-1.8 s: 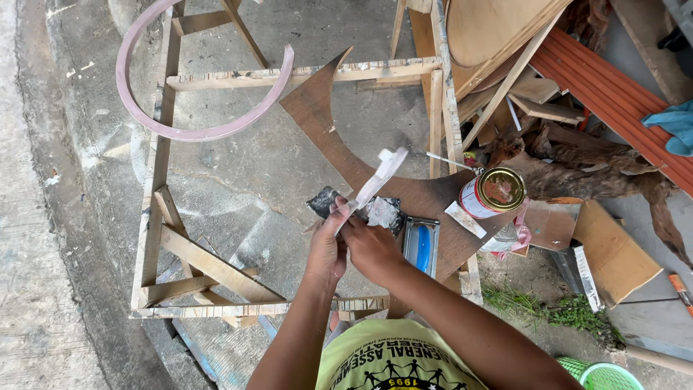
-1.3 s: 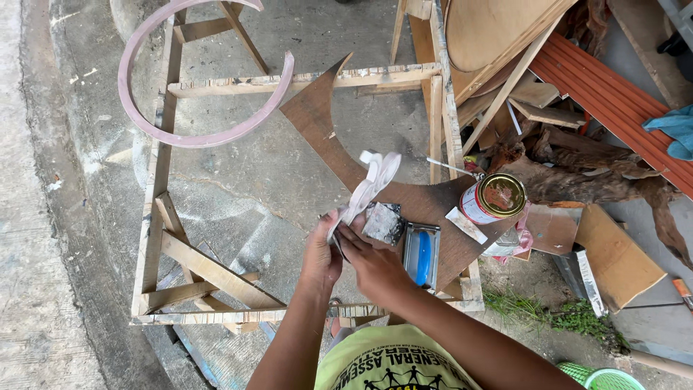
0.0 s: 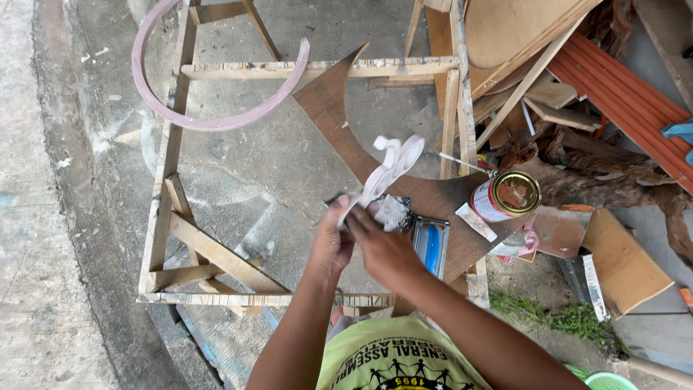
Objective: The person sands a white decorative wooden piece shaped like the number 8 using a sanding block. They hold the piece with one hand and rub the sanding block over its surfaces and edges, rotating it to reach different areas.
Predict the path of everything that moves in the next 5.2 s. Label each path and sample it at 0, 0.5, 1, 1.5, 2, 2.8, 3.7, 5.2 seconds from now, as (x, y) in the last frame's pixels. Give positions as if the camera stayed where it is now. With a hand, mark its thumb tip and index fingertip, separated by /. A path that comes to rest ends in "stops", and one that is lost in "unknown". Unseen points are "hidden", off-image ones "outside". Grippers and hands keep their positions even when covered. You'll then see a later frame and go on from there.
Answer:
white looped wooden cutout: (379, 180) (378, 187) (391, 190) (380, 186) (382, 183) (380, 183) (376, 178) (383, 174)
dark gray sandpaper piece: (344, 209) (340, 213) (338, 202) (335, 213) (331, 198) (339, 200) (327, 198) (336, 191)
left hand: (347, 197)/(362, 198) (345, 202)/(361, 200) (362, 212)/(373, 204) (346, 205)/(361, 202) (355, 204)/(367, 198) (354, 202)/(362, 199) (350, 199)/(354, 197) (350, 193)/(374, 204)
right hand: (371, 240)/(346, 215) (369, 244)/(345, 224) (360, 234)/(347, 209) (362, 244)/(340, 229) (353, 232)/(338, 220) (369, 235)/(346, 219) (344, 231)/(330, 211) (365, 203)/(343, 211)

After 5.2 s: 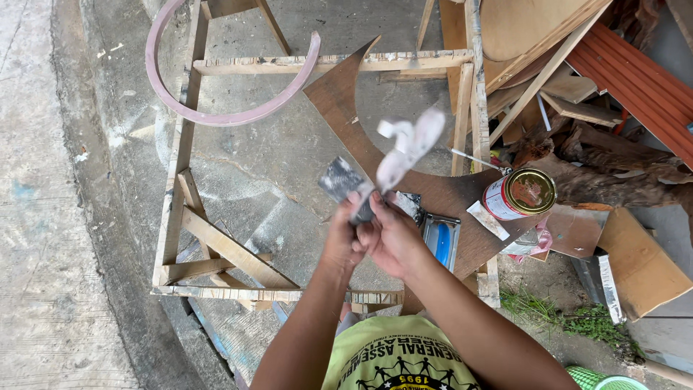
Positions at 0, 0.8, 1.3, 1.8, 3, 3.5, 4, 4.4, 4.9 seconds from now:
white looped wooden cutout: (393, 168) (377, 161) (393, 173) (389, 174) (395, 180) (377, 169) (390, 173) (379, 165) (396, 174)
dark gray sandpaper piece: (345, 184) (354, 202) (348, 192) (345, 194) (342, 196) (347, 206) (342, 192) (346, 206) (342, 189)
left hand: (359, 186)/(383, 198) (345, 183)/(362, 181) (352, 198)/(372, 208) (356, 202)/(369, 194) (349, 196)/(370, 193) (339, 187)/(361, 189) (338, 180)/(357, 181) (342, 183)/(359, 182) (353, 183)/(376, 199)
right hand: (374, 197)/(352, 204) (375, 213)/(354, 221) (371, 213)/(357, 216) (368, 208)/(359, 203) (363, 215)/(362, 209) (360, 235)/(355, 213) (361, 222)/(359, 207) (359, 234)/(353, 209) (364, 208)/(361, 194)

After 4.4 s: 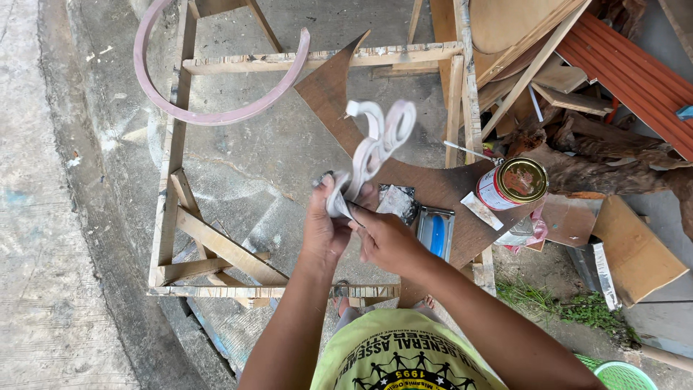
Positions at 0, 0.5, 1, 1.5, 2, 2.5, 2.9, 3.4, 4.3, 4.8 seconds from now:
white looped wooden cutout: (369, 157) (386, 165) (363, 154) (383, 166) (360, 158) (370, 163) (358, 172) (322, 168) (343, 168) (319, 186)
dark gray sandpaper piece: (338, 199) (334, 183) (337, 195) (337, 186) (336, 199) (344, 204) (329, 209) (384, 207) stops
left hand: (333, 176)/(351, 176) (343, 175)/(367, 191) (325, 168)/(345, 171) (344, 184)/(366, 192) (322, 168)/(344, 173) (331, 180)/(363, 193) (319, 195)/(346, 197) (321, 215)/(314, 197) (369, 229)/(320, 182) (339, 205)/(338, 196)
right hand: (352, 226)/(345, 202) (356, 201)/(353, 188) (357, 229)/(347, 203) (354, 205)/(354, 191) (356, 233)/(343, 205) (358, 209)/(349, 186) (342, 225)/(334, 203) (406, 223)/(402, 205) (378, 222)/(386, 199) (383, 212)/(382, 198)

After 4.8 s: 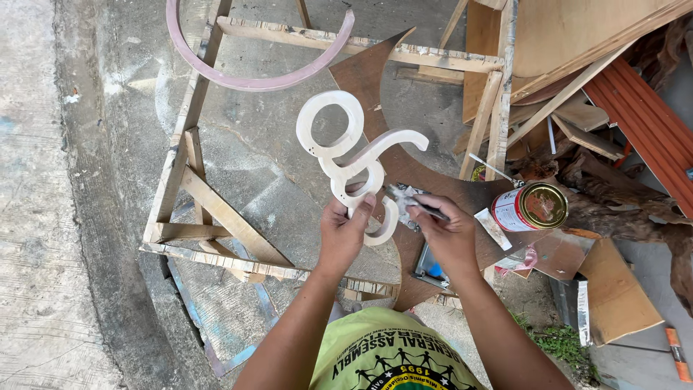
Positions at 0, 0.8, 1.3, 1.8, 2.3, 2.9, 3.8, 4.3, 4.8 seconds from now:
white looped wooden cutout: (355, 173) (348, 180) (384, 202) (367, 205) (364, 176) (370, 180) (363, 179) (366, 175) (373, 180)
dark gray sandpaper piece: (415, 204) (409, 198) (430, 210) (467, 199) (475, 180) (470, 190) (453, 205) (414, 204) (413, 198)
left hand: (373, 197)/(372, 187) (367, 196)/(366, 178) (406, 218)/(404, 196) (401, 217)/(389, 193) (384, 192)/(381, 184) (382, 196)/(380, 186) (354, 190)/(366, 197) (360, 187)/(376, 200) (370, 191)/(381, 205)
right hand: (412, 212)/(415, 198) (412, 204)/(427, 179) (421, 200)/(434, 199) (474, 197)/(482, 195) (493, 169)/(495, 179) (477, 199)/(477, 198) (456, 216)/(467, 203) (414, 231)/(419, 193) (423, 233)/(414, 186)

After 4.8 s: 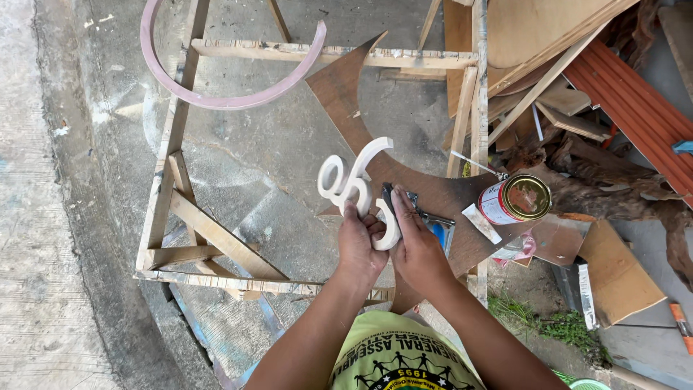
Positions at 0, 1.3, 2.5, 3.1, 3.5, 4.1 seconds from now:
white looped wooden cutout: (352, 190) (357, 194) (372, 195) (369, 192) (351, 188) (349, 186)
dark gray sandpaper piece: (391, 204) (376, 228) (410, 197) (421, 220) (403, 239) (399, 230)
left hand: (350, 200)/(362, 213) (354, 192)/(367, 207) (366, 204)/(372, 218) (366, 204)/(368, 222) (349, 196)/(358, 216) (363, 186)/(359, 217)
right hand: (405, 238)/(390, 193) (402, 267)/(375, 229) (429, 227)/(414, 187) (425, 231)/(435, 201) (443, 243)/(385, 218) (391, 226)/(393, 216)

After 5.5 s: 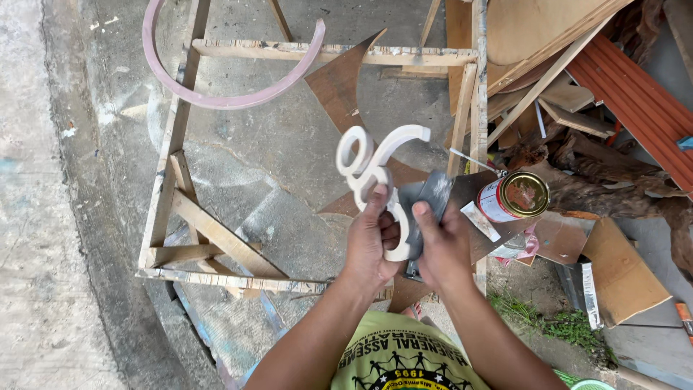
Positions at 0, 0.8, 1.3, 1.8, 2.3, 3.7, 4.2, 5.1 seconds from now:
white looped wooden cutout: (372, 181) (373, 177) (363, 175) (366, 178) (382, 179) (363, 157) (370, 172) (385, 184)
dark gray sandpaper piece: (423, 208) (428, 202) (417, 228) (419, 229) (429, 203) (441, 222) (416, 224) (422, 209)
left hand: (388, 185)/(377, 217) (390, 182)/(379, 217) (377, 180)/(370, 211) (377, 182)/(371, 212) (396, 182)/(383, 215) (367, 161)/(363, 193) (369, 175)/(380, 185) (393, 178)/(399, 198)
right hand: (413, 195)/(416, 201) (419, 186)/(425, 188) (402, 219)/(407, 223) (403, 218)/(406, 228) (404, 204)/(408, 217) (438, 204)/(434, 213) (407, 210)/(408, 210) (413, 202)/(419, 204)

